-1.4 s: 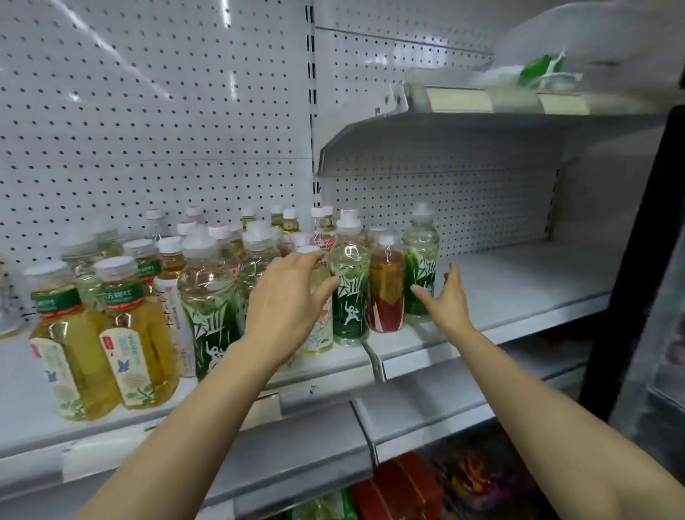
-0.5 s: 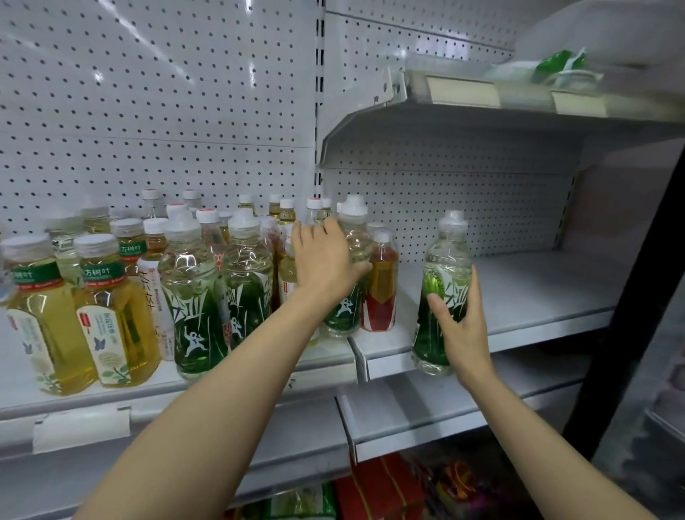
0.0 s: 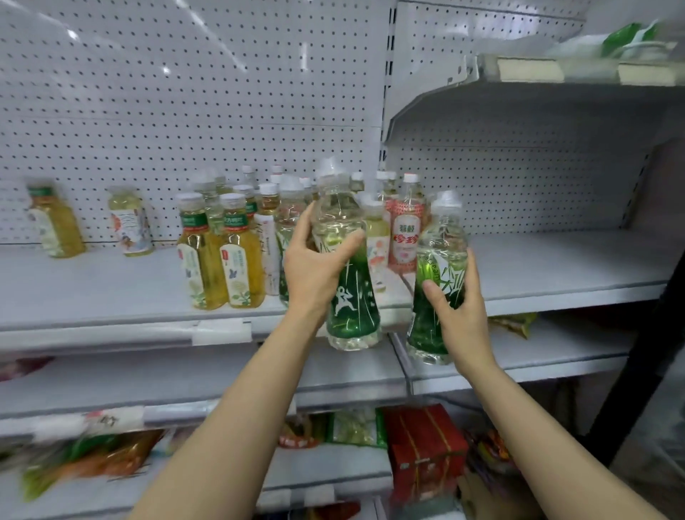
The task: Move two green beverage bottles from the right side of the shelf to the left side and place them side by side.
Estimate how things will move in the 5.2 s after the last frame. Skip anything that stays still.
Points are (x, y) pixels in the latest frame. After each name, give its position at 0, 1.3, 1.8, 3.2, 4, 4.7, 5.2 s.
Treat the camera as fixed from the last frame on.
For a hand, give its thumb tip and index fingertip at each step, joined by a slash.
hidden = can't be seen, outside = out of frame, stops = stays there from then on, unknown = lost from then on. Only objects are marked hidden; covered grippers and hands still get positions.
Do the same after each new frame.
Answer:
green sports drink bottle: (345, 263) outside outside outside outside stops
green sports drink bottle: (439, 281) outside outside outside outside outside outside
left hand: (364, 232)/(318, 198) outside outside outside outside outside (28, 261)/(38, 255)
right hand: (425, 278)/(469, 243) outside/(10, 219) outside outside outside outside (43, 275)/(72, 261)

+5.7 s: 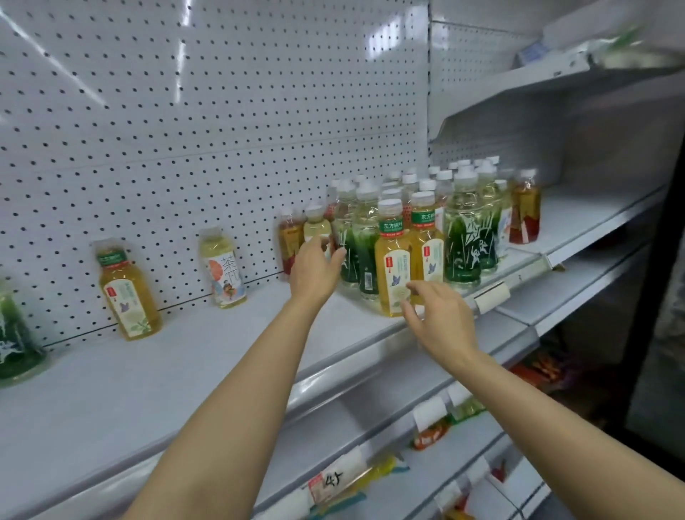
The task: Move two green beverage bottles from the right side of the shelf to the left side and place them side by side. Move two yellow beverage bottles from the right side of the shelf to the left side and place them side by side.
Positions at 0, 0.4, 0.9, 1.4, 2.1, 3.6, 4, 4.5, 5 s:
green sports drink bottle: (366, 241) (366, 241) (337, 237) (314, 264) (196, 322) outside outside outside outside
green sports drink bottle: (464, 231) (464, 231) (462, 231) (488, 211) (378, 285) outside outside outside outside
left hand: (342, 246)/(328, 240) (378, 228)/(358, 219) (353, 214)/(311, 216) (337, 230)/(274, 229) (219, 298)/(169, 277) outside outside outside outside
right hand: (405, 303)/(410, 289) (467, 274)/(477, 259) (445, 250)/(474, 231) (467, 230)/(493, 212) (361, 307)/(377, 277) outside/(17, 340) outside/(3, 345) outside/(12, 341) (26, 347)/(72, 319)

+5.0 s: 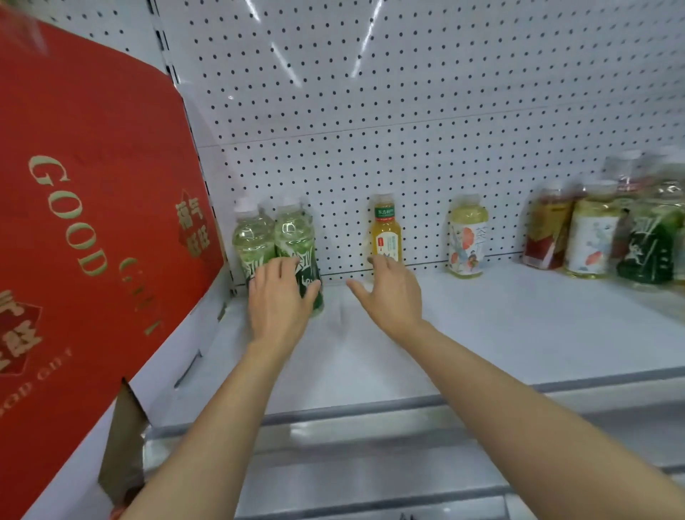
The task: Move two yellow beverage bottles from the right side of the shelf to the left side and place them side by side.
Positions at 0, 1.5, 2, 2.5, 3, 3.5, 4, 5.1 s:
green sports drink bottle: (651, 231) (646, 220) (635, 221) (630, 228) (593, 242) (458, 262) (324, 272) (253, 274)
green sports drink bottle: outside outside outside outside outside outside (498, 275) (295, 267)
left hand: (316, 281)/(293, 259) (670, 251)/(634, 241) (670, 237)/(608, 229) (678, 238)/(609, 231) (645, 269)/(569, 250) (501, 285)/(436, 263) (362, 290)/(298, 272) (280, 314)/(239, 296)
right hand: (348, 275)/(371, 260) outside outside outside outside outside (472, 316)/(503, 265) (285, 303)/(310, 279)

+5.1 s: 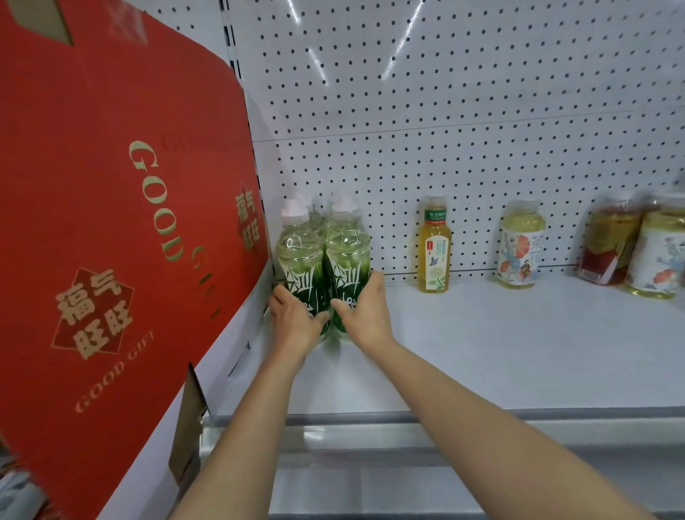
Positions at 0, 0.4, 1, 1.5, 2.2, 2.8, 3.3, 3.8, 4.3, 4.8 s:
yellow tea bottle with green neck band: outside outside outside outside outside outside (554, 271) (427, 270) (401, 251) (401, 245)
yellow tea bottle with green neck band: outside outside outside outside outside outside outside (517, 262) (480, 266) (450, 265)
left hand: (327, 312)/(287, 290) (325, 295)/(268, 269) (523, 316)/(499, 289) outside outside outside (592, 300)/(533, 263) (452, 293)/(416, 267) (418, 273)/(389, 251) (409, 242)/(385, 245)
right hand: (335, 301)/(361, 279) (345, 296)/(376, 275) (585, 326)/(595, 305) outside outside outside (679, 323)/outside (499, 289)/(546, 263) (462, 291)/(501, 265) (433, 289)/(471, 267)

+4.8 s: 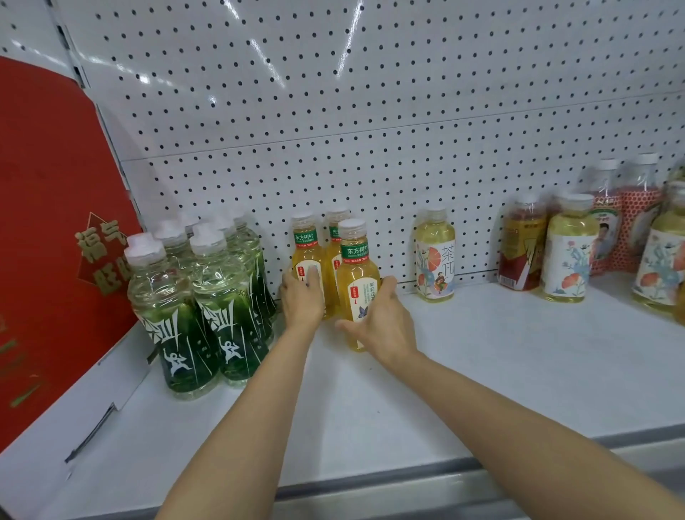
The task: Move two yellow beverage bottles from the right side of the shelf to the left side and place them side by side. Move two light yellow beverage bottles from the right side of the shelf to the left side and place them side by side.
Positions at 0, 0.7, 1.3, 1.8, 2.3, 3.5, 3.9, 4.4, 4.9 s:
yellow tea bottle with green neck band: (309, 266) (313, 237) stops
yellow tea bottle with green neck band: (358, 285) (308, 278) stops
yellow tea bottle with green neck band: outside outside outside outside outside outside outside outside (634, 295)
left hand: (313, 264)/(292, 267) (327, 277)/(299, 258) (406, 277)/(375, 235) outside/(655, 252) outside/(684, 235) outside/(671, 219) outside/(679, 232) outside/(671, 237) (555, 264)/(535, 246)
right hand: (334, 317)/(374, 288) (323, 326)/(341, 285) (464, 327)/(471, 307) outside outside outside outside outside outside

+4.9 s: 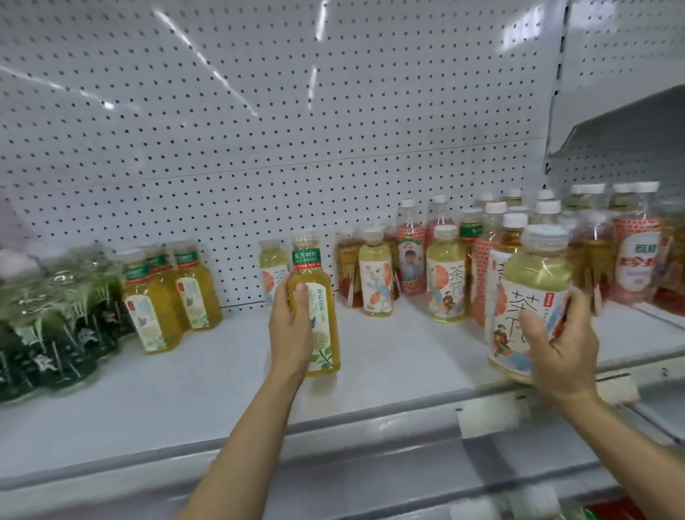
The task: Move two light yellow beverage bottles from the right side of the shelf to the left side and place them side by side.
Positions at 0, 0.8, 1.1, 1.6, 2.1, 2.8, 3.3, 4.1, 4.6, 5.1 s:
yellow tea bottle with green neck band: (312, 308) (180, 316) (188, 310) (189, 289) stops
light yellow tea bottle with illustrated label: (531, 306) (259, 302) (249, 302) (239, 293) (233, 289) (234, 271) stops
light yellow tea bottle with illustrated label: (275, 273) (275, 273) (275, 273) (275, 273) (275, 273) (273, 276) (265, 264) stops
light yellow tea bottle with illustrated label: (376, 273) (376, 273) (376, 273) (376, 273) (376, 273) (376, 273) (376, 273) (371, 265) (282, 291) (235, 293)
light yellow tea bottle with illustrated label: (446, 274) (446, 274) (446, 274) (446, 274) (446, 274) (446, 274) (446, 274) (443, 288) (369, 291) (286, 298)
left hand: (298, 284)/(297, 270) (179, 294)/(169, 284) (208, 308)/(168, 284) (207, 305)/(169, 285) (222, 300)/(179, 279) (266, 296)/(226, 272) (293, 271)/(268, 242) (382, 269)/(356, 270) (296, 289)/(262, 286) (253, 306)/(218, 297)
right hand: (525, 310)/(538, 288) (261, 304)/(283, 291) (251, 308)/(271, 294) (241, 304)/(257, 284) (235, 296)/(255, 281) (268, 283)/(288, 270) (305, 281)/(318, 261) (429, 249)/(455, 217) (359, 244)/(372, 235) (268, 257)/(287, 244)

